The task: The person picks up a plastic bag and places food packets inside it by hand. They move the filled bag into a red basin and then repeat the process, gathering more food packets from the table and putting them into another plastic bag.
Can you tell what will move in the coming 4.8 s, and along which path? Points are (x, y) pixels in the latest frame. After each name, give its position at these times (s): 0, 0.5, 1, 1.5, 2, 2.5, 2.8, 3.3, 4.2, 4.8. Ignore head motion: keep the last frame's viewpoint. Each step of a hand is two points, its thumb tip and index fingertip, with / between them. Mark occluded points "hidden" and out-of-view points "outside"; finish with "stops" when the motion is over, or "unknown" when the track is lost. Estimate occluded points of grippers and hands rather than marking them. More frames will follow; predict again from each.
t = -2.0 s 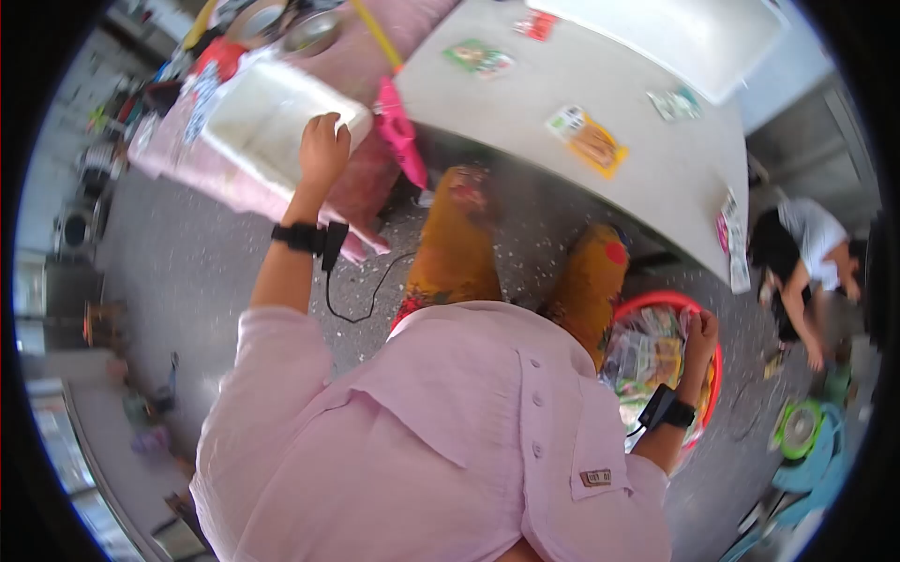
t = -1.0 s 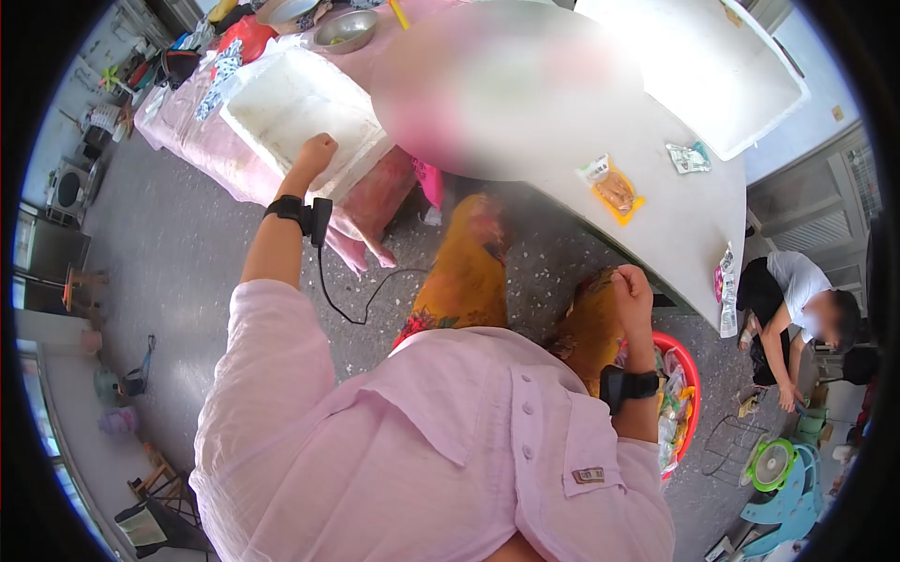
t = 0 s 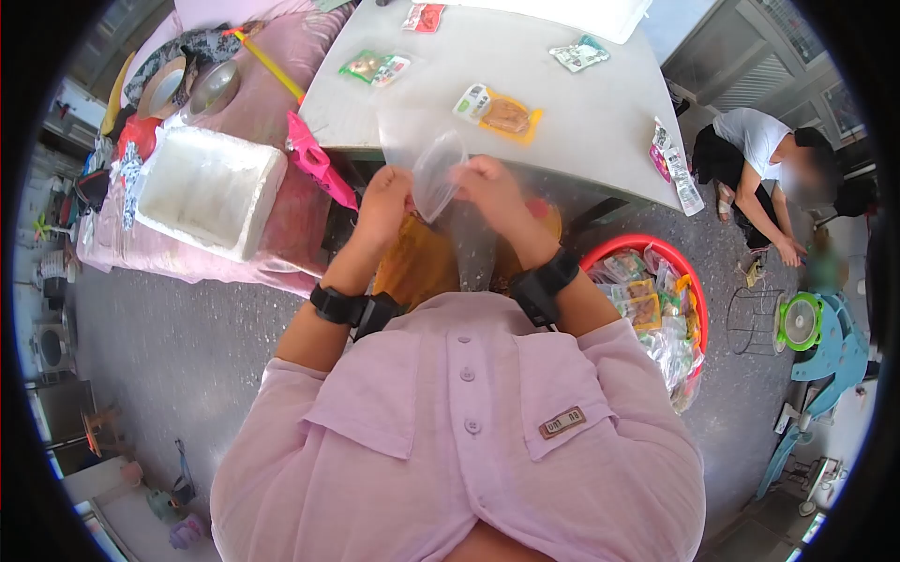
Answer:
yellow food packet: (499, 112) (499, 112) (481, 112) (515, 122) (499, 110) (436, 115) (393, 118) (370, 109) (336, 97) (336, 97)
clear plastic bag: (422, 152) (394, 144) (392, 103) (422, 110) (440, 111) (422, 116) (383, 116) (330, 39) (341, 102) (341, 102)
left hand: (412, 176)/(415, 181) (384, 159)/(384, 159) (433, 118)/(429, 120) (463, 122)/(456, 126) (489, 120)/(483, 119) (483, 122)/(476, 127) (437, 101)/(436, 104) (313, 19)/(310, 18) (240, 201)/(238, 202) (283, 154)/(286, 157)
right hand: (456, 171)/(453, 173) (432, 153)/(434, 158) (485, 110)/(493, 88) (540, 116)/(544, 116) (515, 128)/(515, 126) (479, 131)/(475, 132) (458, 124)/(453, 118) (485, 113)/(482, 105) (495, 137)/(494, 130) (456, 137)/(453, 134)

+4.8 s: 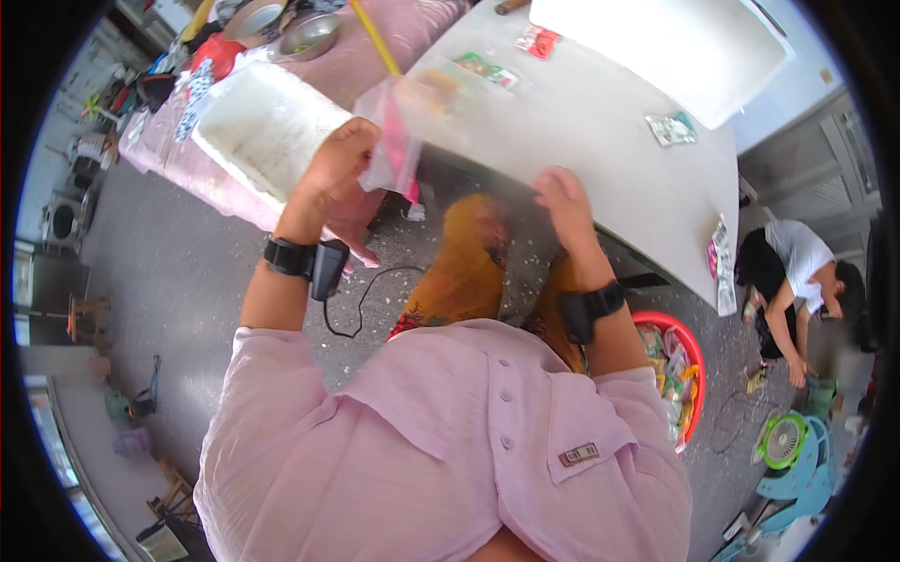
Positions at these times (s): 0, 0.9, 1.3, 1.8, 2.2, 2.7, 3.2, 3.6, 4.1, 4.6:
clear plastic bag: (390, 136) (521, 186) (526, 193) (531, 211) (503, 216) (493, 92) (528, 130) (536, 132) stops
left hand: (376, 134)/(377, 137) (525, 200)/(518, 202) (543, 224)/(536, 221) (550, 235)/(546, 239) (541, 270)/(531, 266) (519, 151)/(520, 143) (571, 164)/(573, 148) stops
right hand: (548, 178)/(545, 173) (558, 199)/(554, 204) (560, 211)/(547, 218) (560, 222)/(551, 225) (553, 246)/(544, 252) (578, 161)/(572, 164) (633, 129)/(647, 121) (649, 126)/(663, 117) (663, 132)/(681, 120) (653, 154)/(665, 146)

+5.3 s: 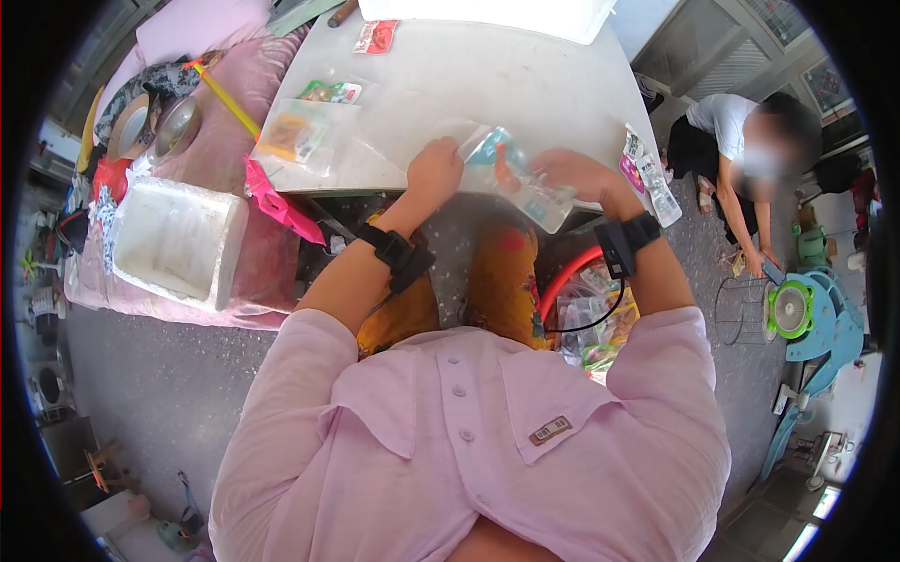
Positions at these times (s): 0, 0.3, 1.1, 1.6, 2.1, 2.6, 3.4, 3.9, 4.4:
teal and white food packet: (517, 178) (517, 200) (460, 126) stops
red and white food packet: (375, 37) (375, 37) (375, 37) (375, 37) (378, 29) (485, 141) (492, 159) (491, 157) (511, 123)
clear plastic bag: (411, 138) (444, 145) (444, 127) (454, 132) stops
clear plastic bag: hidden hidden hidden hidden hidden hidden hidden (139, 251) (319, 219)
left hand: (454, 154)/(452, 151) (480, 170)/(478, 167) (499, 160)/(500, 160) (400, 64)/(402, 55) (379, 40)/(380, 38) (465, 164)/(462, 154) (202, 226)/(197, 226) (138, 229)/(140, 233) (364, 226)/(358, 227)
right hand: (546, 180)/(530, 171) (530, 188)/(513, 183) (502, 157)/(501, 156) (537, 156)/(542, 144) (538, 158)/(544, 146) (491, 148)/(471, 141) (486, 176)/(484, 158) (480, 178)/(475, 159) (508, 133)/(501, 130)

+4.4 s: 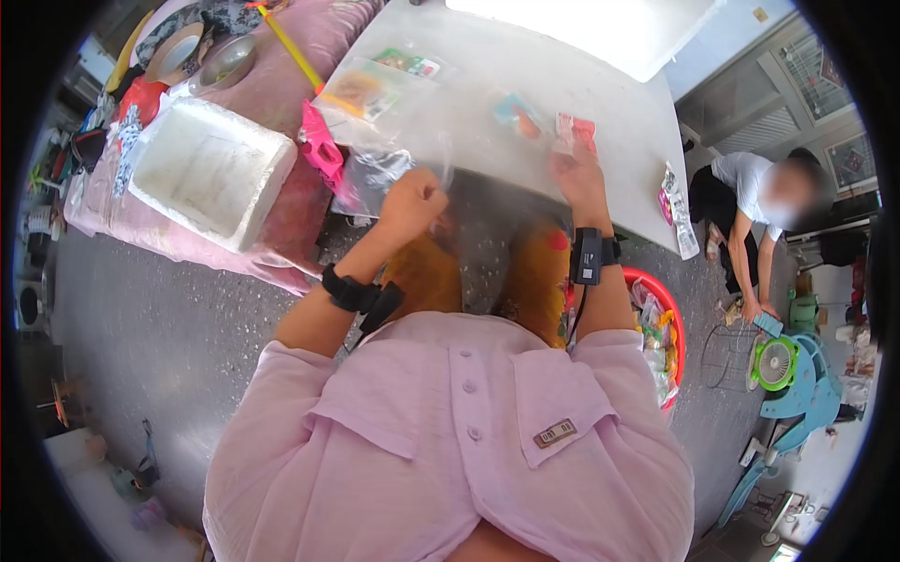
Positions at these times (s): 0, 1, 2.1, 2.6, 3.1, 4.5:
red and white food packet: (574, 136) (573, 137) (573, 137) (573, 137) (572, 136) (539, 156)
clear plastic bag: (391, 176) (443, 205) (440, 215) (444, 123) (449, 125) (464, 135)
left hand: (436, 193)/(429, 194) (483, 227)/(472, 228) (471, 232)/(465, 224) (471, 151)/(475, 137) (510, 147)/(501, 147) (520, 152)/(521, 153)
right hand: (578, 144)/(571, 140) (492, 223)/(485, 228) (481, 221)/(477, 226) (510, 170)/(504, 171) (583, 156)/(581, 165) (572, 148)/(562, 150)

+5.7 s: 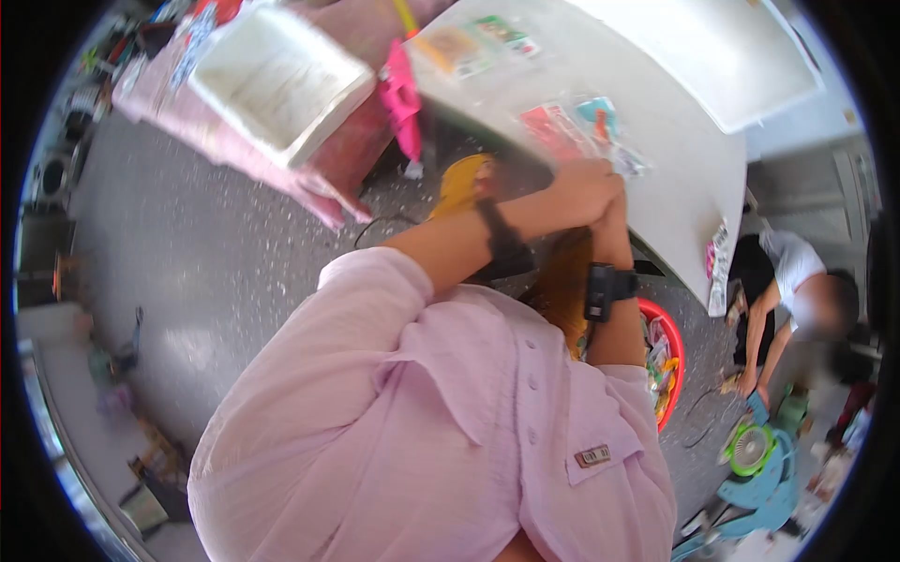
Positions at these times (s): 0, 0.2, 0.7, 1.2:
red and white food packet: (554, 133) (557, 113) stops
clear plastic bag: (548, 136) (551, 117) stops
left hand: (610, 194)/(611, 190) (607, 191)/(609, 185) (361, 133)/(354, 116) (310, 161)/(309, 158)
right hand: (601, 173)/(598, 169) (596, 163)/(591, 159) (601, 179)/(602, 173) (604, 193)/(606, 188)

